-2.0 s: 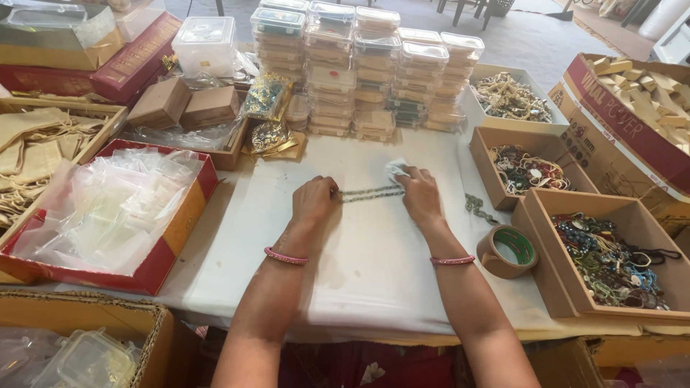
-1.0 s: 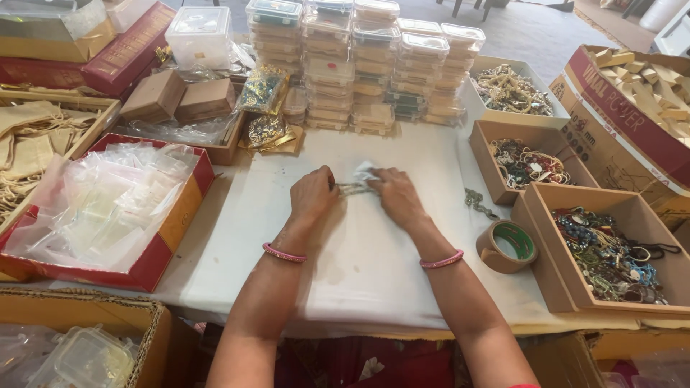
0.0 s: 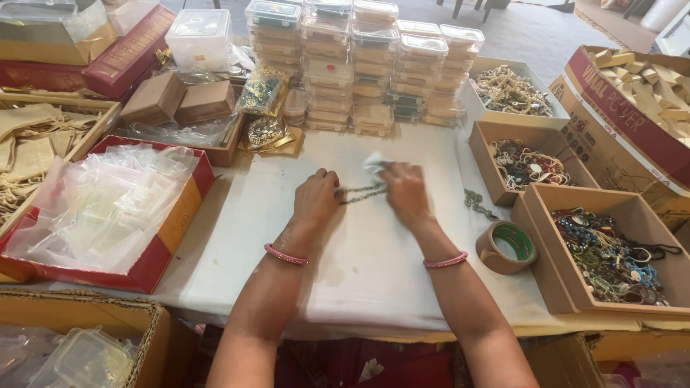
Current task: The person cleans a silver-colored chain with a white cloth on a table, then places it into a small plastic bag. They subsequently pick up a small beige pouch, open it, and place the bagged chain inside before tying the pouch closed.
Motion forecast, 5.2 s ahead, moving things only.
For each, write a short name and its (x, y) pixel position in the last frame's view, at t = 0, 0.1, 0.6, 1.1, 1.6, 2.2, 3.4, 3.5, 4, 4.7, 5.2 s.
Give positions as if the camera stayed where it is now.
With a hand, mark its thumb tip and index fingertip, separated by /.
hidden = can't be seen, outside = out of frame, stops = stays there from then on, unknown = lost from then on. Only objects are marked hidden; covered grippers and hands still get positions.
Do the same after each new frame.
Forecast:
white cloth: (375, 164) (359, 176) (367, 168) (391, 165) (396, 171) (397, 172) (379, 173) (389, 171) (375, 177) (377, 169) (376, 178)
left hand: (342, 193)/(335, 186) (340, 191)/(337, 190) (342, 193)/(337, 185) (338, 188)/(339, 184) (343, 186)/(342, 190) (334, 186)/(328, 180) (342, 189)/(343, 187) (341, 188)/(339, 186) (332, 182)/(333, 178) (359, 204)/(364, 198) (353, 197)/(356, 185)
right hand: (390, 178)/(381, 172) (373, 190)/(362, 185) (382, 181)/(371, 177) (399, 177)/(392, 173) (405, 182)/(399, 179) (408, 183)/(397, 176) (399, 187)/(383, 181) (403, 182)/(390, 178) (395, 192)/(379, 185) (394, 183)/(380, 177) (391, 192)/(379, 179)

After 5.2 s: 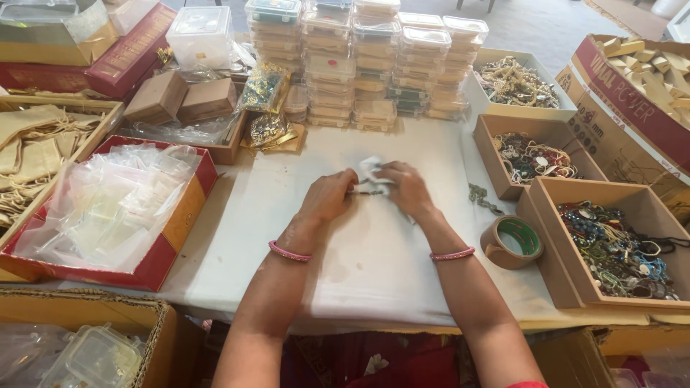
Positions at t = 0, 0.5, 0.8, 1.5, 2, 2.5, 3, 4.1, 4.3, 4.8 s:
silver-colored chain: (367, 190) (369, 180) (365, 190) (387, 179) (384, 186) (368, 190) (357, 188) (344, 185) (353, 197) (366, 186)
white cloth: (373, 174) (388, 173) (357, 165) (353, 169) (455, 137) (446, 173) stops
left hand: (351, 193)/(354, 181) (343, 189)/(352, 185) (349, 197)/(356, 195) (353, 204)/(350, 199) (353, 201)/(348, 197) (353, 179)/(346, 177) (329, 151)/(338, 157) (339, 157)/(354, 161) (350, 170)/(350, 172) (351, 176)/(344, 184)
right hand: (389, 188)/(376, 174) (402, 179)/(395, 180) (376, 184)/(361, 176) (368, 191)/(356, 186) (445, 166)/(444, 146) (360, 198)/(357, 180) (375, 181)/(373, 170) (353, 192)/(358, 184) (360, 189)/(358, 181) (386, 168)/(390, 163)

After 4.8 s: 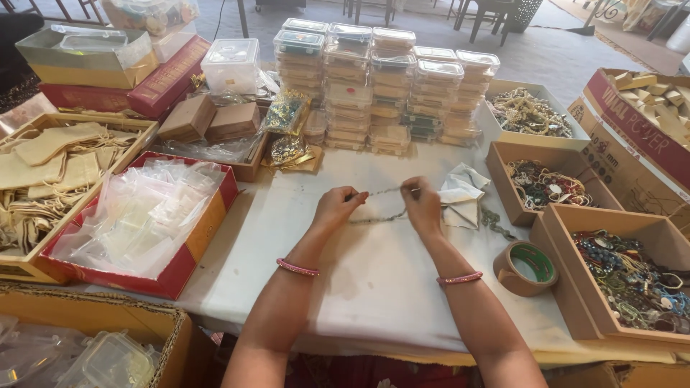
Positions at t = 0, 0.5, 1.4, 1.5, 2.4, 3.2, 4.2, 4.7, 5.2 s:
silver-colored chain: (382, 206) (360, 206) (370, 208) (368, 198) (371, 199) stops
left hand: (367, 195)/(361, 203) (359, 182)/(370, 180) (363, 181)/(370, 193) (363, 182)/(376, 179) (370, 188)/(379, 187) (371, 203)/(371, 206) (369, 201)/(362, 200) (371, 206)/(370, 197) (372, 200)/(367, 196)
right hand: (401, 189)/(405, 184) (370, 212)/(368, 206) (381, 204)/(380, 196) (379, 207)/(375, 199) (373, 216)/(374, 213) (380, 204)/(380, 198) (378, 203)/(375, 202) (385, 195)/(373, 194) (387, 190)/(370, 207)

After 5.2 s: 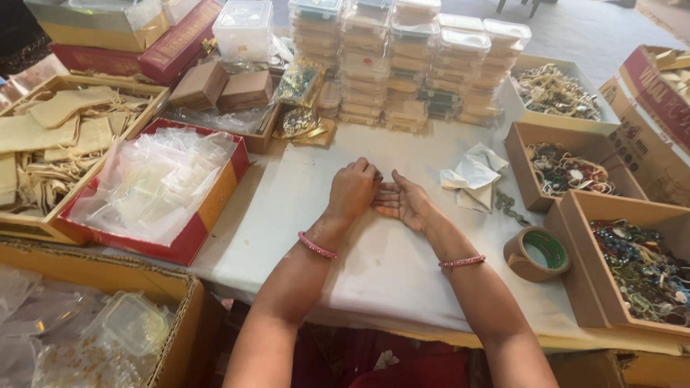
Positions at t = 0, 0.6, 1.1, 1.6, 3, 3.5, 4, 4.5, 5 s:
silver-colored chain: (378, 183) (394, 188) (386, 187) (378, 183) (378, 186) (386, 185) (395, 186) (393, 186) (387, 187)
small clear plastic bag: hidden hidden hidden hidden (360, 123) (379, 165) (384, 159) (385, 172) (380, 170)
left hand: (379, 180)/(374, 176) (395, 198)/(386, 183) (385, 196)/(386, 161) (170, 129)/(170, 126) (362, 141)/(357, 129) (374, 168)/(364, 144) (391, 173)/(388, 162) (391, 182)/(387, 172) (369, 159)/(369, 155)
right hand: (395, 170)/(377, 187) (401, 167)/(382, 179) (396, 170)/(384, 176) (387, 172)/(379, 178) (387, 175)/(377, 174) (392, 169)/(383, 171) (396, 171)/(390, 174) (394, 173)/(389, 176) (386, 176)/(384, 179)

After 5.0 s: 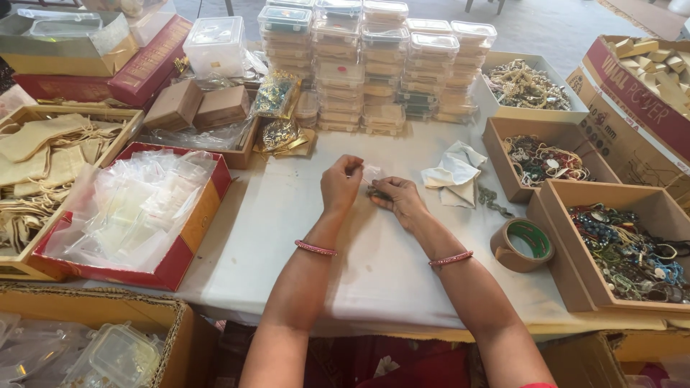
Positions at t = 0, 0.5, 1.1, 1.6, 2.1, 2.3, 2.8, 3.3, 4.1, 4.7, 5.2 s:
silver-colored chain: (379, 192) (391, 194) (376, 178) (369, 188) (363, 181) (362, 183) (353, 178) (349, 189) stops
white cloth: (454, 172) (454, 172) (454, 172) (454, 172) (454, 172) (454, 172) (454, 172) (450, 169) (374, 182) (369, 192) (439, 166)
small clear plastic bag: (372, 176) (381, 192) (375, 184) (375, 188) (371, 181) (372, 182) (362, 173) (368, 201) (365, 199) (354, 177) (377, 187)
left hand: (361, 166)/(360, 162) (391, 225)/(388, 164) (388, 198)/(378, 173) (385, 198)/(382, 172) (386, 189)/(381, 164) (389, 193)/(386, 168) (382, 182)/(377, 153) (369, 178)/(340, 156) (353, 184)/(337, 160) (356, 182)/(345, 163) (372, 187)/(377, 173)
right hand: (378, 181)/(376, 185) (387, 180)/(383, 184) (384, 176)/(381, 168) (378, 188)/(373, 177) (377, 181)/(375, 174) (376, 177)/(369, 169) (398, 163)/(397, 150) (422, 174)/(437, 150) (381, 206)/(375, 196) (376, 211)/(372, 205) (427, 173)/(422, 154)

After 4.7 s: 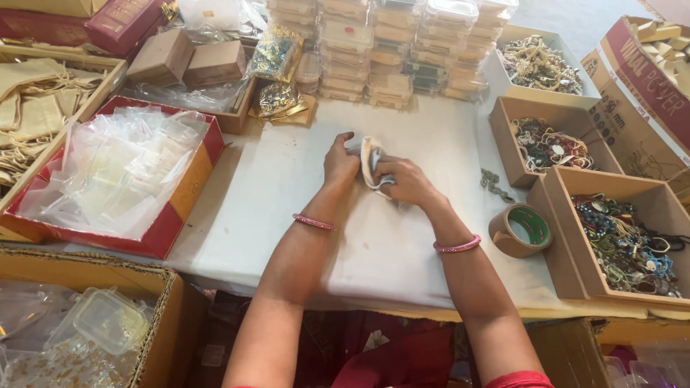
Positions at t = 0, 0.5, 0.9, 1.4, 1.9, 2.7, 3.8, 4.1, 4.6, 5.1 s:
silver-colored chain: (362, 162) (362, 162) (362, 162) (362, 162) (362, 162) (362, 162) (362, 162) (378, 159) (376, 158) (377, 165)
white cloth: (373, 165) (447, 142) (442, 150) stops
small clear plastic bag: (357, 149) (382, 160) (365, 160) (365, 160) (365, 160) (365, 160) (365, 160) (368, 163) (369, 163) (370, 171)
small beige pouch: hidden hidden hidden hidden hidden (53, 56) (343, 138) (352, 145) (352, 148) (350, 136)
left hand: (361, 154)/(350, 133) (379, 160)/(385, 145) (348, 118)/(349, 105) (94, 76)/(87, 68) (24, 146)/(43, 143) (52, 58)/(27, 45) (352, 155)/(340, 149) (352, 149)/(343, 150) (356, 150)/(350, 150) (360, 154)/(360, 151)
right hand: (381, 186)/(377, 179) (437, 149)/(434, 129) (368, 170)/(370, 147) (369, 173)/(370, 154) (372, 172)/(371, 155) (371, 173)/(373, 154) (372, 161)/(387, 162) (378, 167)/(383, 157) (374, 161)/(376, 150) (370, 170)/(365, 159)

